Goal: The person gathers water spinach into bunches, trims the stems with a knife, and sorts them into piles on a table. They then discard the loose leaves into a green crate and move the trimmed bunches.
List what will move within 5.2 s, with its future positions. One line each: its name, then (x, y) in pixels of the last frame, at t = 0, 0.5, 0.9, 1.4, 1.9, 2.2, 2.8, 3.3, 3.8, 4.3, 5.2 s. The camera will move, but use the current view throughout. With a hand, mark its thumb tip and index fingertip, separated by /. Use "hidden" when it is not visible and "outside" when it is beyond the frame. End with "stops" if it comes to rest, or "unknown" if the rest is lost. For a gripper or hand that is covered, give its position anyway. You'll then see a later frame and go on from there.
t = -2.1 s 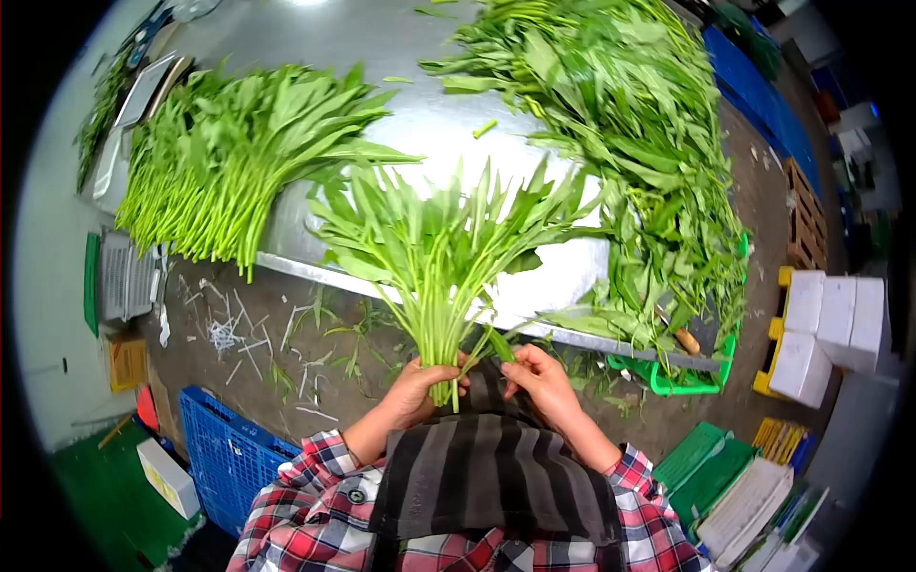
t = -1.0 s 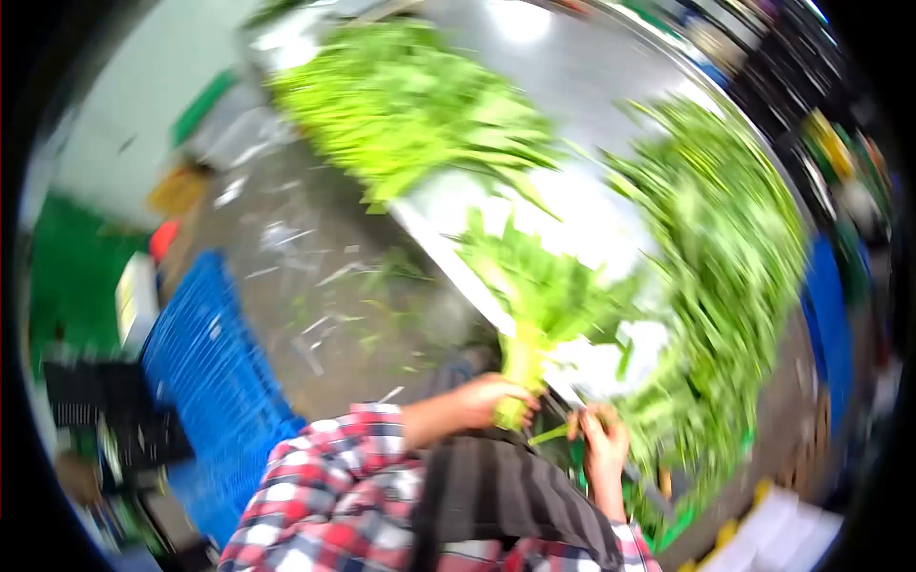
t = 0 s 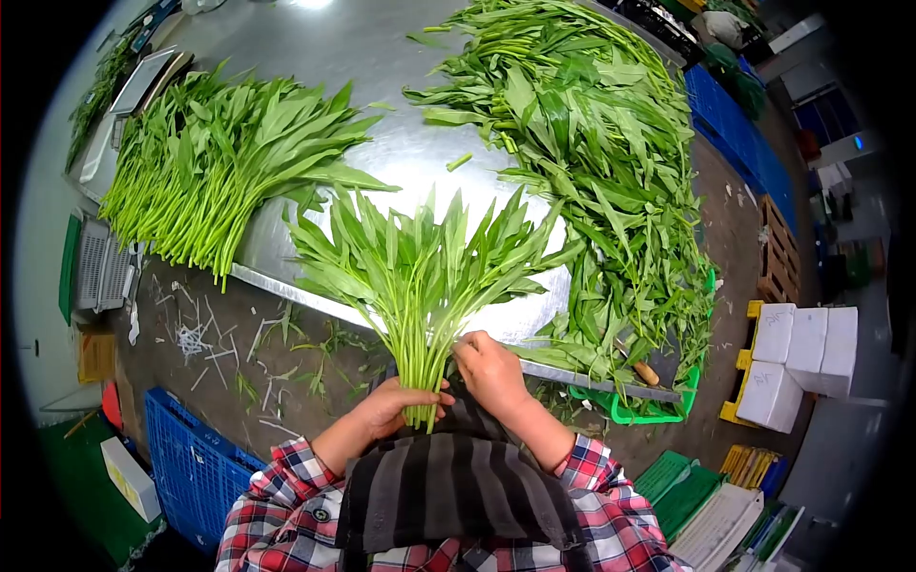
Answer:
trimmed water spinach bunch: (424, 293) (429, 298) (433, 298) (438, 299) (430, 309) (430, 306) (440, 310) (439, 310) (440, 306) (486, 315) (453, 286)
left hand: (435, 396)/(445, 384) (440, 402)/(444, 395) (443, 404)/(446, 399) (448, 407)/(449, 400) (434, 413)/(442, 408) (434, 413)/(441, 410) (441, 416)/(450, 402) (428, 437)/(448, 394) (447, 409)/(455, 393) (453, 437)/(452, 415) (450, 385)/(472, 383)
right hand: (462, 358)/(462, 348) (452, 384)/(455, 376) (470, 335)/(476, 335) (461, 370)/(462, 380) (442, 409)/(446, 403) (443, 411)/(448, 404) (486, 431)/(488, 427) (437, 419)/(427, 410) (550, 436)/(555, 415) (453, 379)/(432, 348) (472, 406)/(479, 383)

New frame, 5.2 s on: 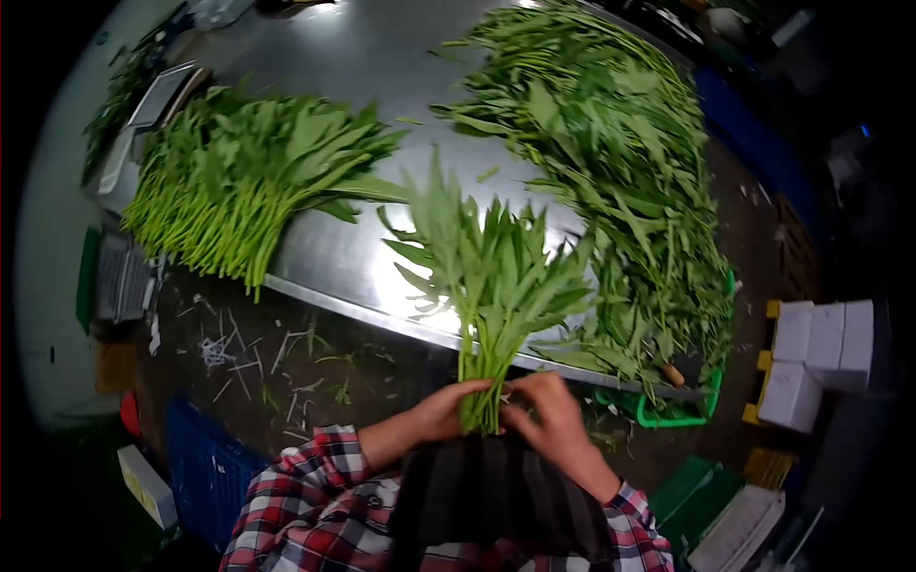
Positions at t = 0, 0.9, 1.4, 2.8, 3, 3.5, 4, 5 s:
trimmed water spinach bunch: (490, 293) (493, 300) (491, 298) (502, 287) (504, 286) (546, 289) (528, 296) (493, 303)
left hand: (489, 388)/(509, 386) (488, 414)/(500, 403) (497, 415)/(503, 399) (487, 411)/(491, 387) (496, 405)/(496, 376) (495, 404)/(486, 357) (487, 392)/(501, 380) (469, 380)/(482, 388)
right hand: (511, 407)/(518, 385) (494, 364)/(507, 365) (493, 377)/(499, 382) (470, 386)/(474, 379) (469, 382)/(481, 378) (499, 400)/(503, 396) (597, 348)/(577, 341) (502, 373)/(476, 380)

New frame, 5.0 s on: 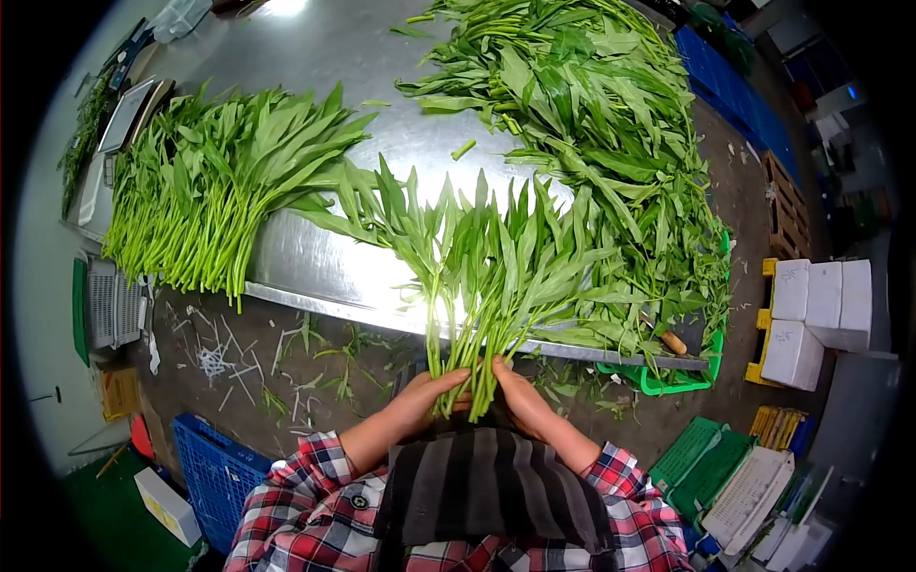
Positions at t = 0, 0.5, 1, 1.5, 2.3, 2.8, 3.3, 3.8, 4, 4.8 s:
trimmed water spinach bunch: (479, 286) (475, 290) (449, 283) (442, 275) (464, 277) (364, 184) (287, 220) (254, 173) (301, 100) (317, 217)
left hand: (462, 371)/(476, 376) (476, 397)/(481, 394) (470, 407)/(475, 391) (460, 405)/(461, 391) (454, 410)/(460, 382) (342, 314)/(347, 302) (288, 297)/(293, 301) (256, 265)/(257, 251) (238, 230)/(232, 221) (268, 306)/(234, 263)
right hand: (496, 359)/(471, 367) (470, 387)/(461, 387) (472, 323)/(449, 298) (470, 319)/(447, 305) (485, 324)/(481, 318) (509, 281)/(503, 262) (490, 282)/(489, 267) (524, 316)/(524, 298) (476, 332)/(468, 320) (458, 332)/(449, 317)

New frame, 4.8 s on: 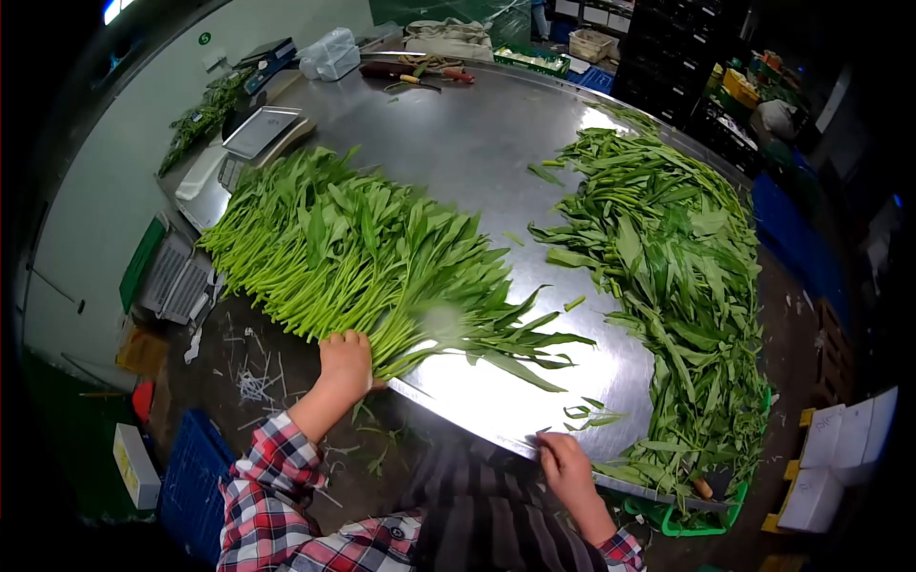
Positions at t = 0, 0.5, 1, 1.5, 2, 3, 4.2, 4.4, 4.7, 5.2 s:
trimmed water spinach bunch: (447, 326) (442, 314) (442, 311) (435, 319) (429, 300) (428, 310) stops
left hand: (379, 384)/(359, 335) (399, 351)/(394, 297) (396, 362)/(404, 316) (430, 342)/(417, 304) (403, 301)/(402, 278) (352, 260)/(351, 237) (367, 284)/(360, 244) (405, 353)/(416, 303) (396, 325)/(407, 278) (515, 390)/(511, 349)
right hand: (545, 452)/(542, 439) (569, 445)/(567, 430) (567, 438)/(569, 420) (535, 396)/(526, 378) (435, 292)/(417, 268) (412, 260)/(408, 239) (564, 260)/(565, 250) (606, 353)/(618, 327) (586, 436)/(598, 417) (698, 490)/(705, 479)

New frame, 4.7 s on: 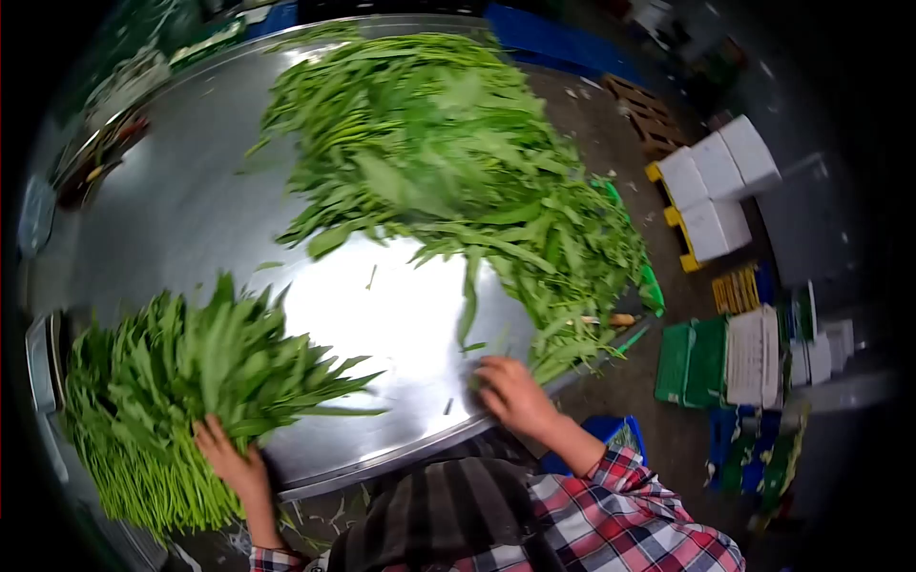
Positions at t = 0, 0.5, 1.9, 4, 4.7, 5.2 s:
curved knife with wooden handle: (607, 319) (606, 322) (713, 309) hidden hidden hidden
heap of loose leaves: (565, 286) (565, 286) (644, 264) hidden hidden hidden
left hand: (261, 447)/(225, 410) (393, 401)/(356, 378) (640, 302)/(644, 281) unknown
right hand: (488, 393)/(484, 371) (619, 326)/(617, 313) (711, 318)/(708, 315) unknown

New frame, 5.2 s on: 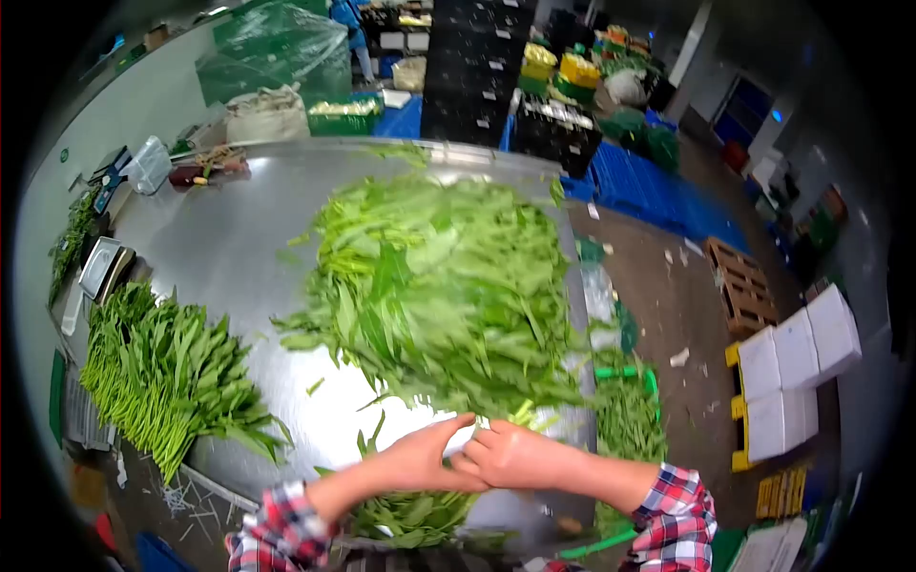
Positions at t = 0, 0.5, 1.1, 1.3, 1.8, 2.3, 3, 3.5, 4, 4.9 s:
water spinach bunch with uneven stems: (429, 486) (411, 484) (422, 485) (391, 498) (471, 494) (493, 467) (405, 482) (384, 484) (382, 480) (353, 473)
curved knife with wooden handle: hidden (548, 513) (484, 483) (524, 489) hidden hidden (569, 536) stops
left hand: (487, 474)/(486, 415) (448, 502)/(450, 498) (460, 483)/(450, 474) (443, 481)/(443, 472) (458, 490)/(441, 409) (453, 516)/(437, 460) (368, 502)/(402, 465) (337, 498)/(370, 461) (330, 486)/(360, 467) (314, 473)/(334, 452)
right hand: (484, 461)/(468, 451) (548, 514)/(559, 497) (485, 483)/(494, 475) (511, 485)/(521, 476) (495, 478)/(503, 435) (512, 480)/(507, 448) (444, 472)/(476, 441) (558, 434)/(560, 425) (604, 432)/(595, 428) (608, 498)/(597, 488)

